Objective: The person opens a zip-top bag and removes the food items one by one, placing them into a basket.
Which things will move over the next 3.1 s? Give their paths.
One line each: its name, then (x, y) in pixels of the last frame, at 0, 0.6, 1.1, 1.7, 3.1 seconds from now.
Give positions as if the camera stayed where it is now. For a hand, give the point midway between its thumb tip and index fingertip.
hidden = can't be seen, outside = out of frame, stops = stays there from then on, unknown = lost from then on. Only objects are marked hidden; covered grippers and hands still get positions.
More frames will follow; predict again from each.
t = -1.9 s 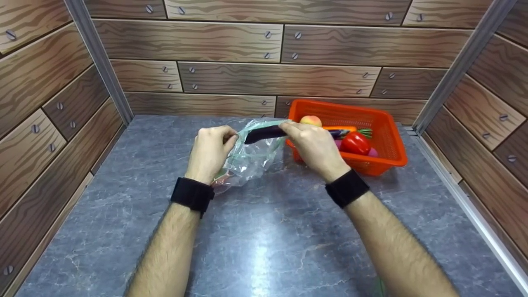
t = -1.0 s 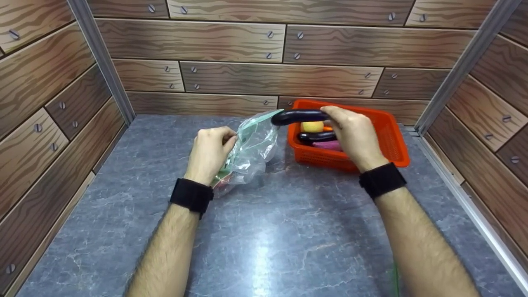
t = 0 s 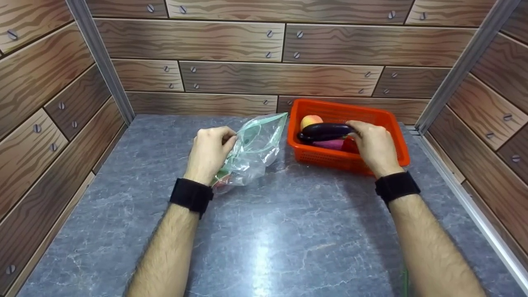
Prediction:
dark purple eggplant: (328, 130) (325, 137) (327, 141) stops
left hand: (246, 142) (247, 142) (247, 143) (248, 143) (257, 144)
right hand: (352, 133) (346, 141) (345, 143) (342, 139) (277, 146)

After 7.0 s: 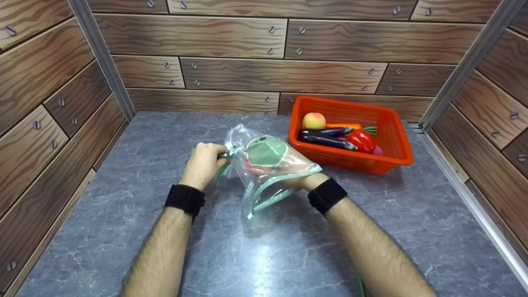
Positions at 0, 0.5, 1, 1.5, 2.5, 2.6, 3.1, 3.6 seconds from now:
clear zip-top bag with green trim: (264, 167) (252, 155) (228, 145) stops
red-yellow apple: (257, 165) (264, 173) (282, 161) (320, 133) (384, 127) (384, 128) (383, 134) (382, 132)
left hand: (238, 162) (225, 151) (196, 149) (194, 152) (193, 155) (194, 155) (194, 155) (195, 150)
right hand: (264, 166) (263, 174) (288, 167) (323, 138) (388, 130) (388, 131) (388, 138) (388, 131)

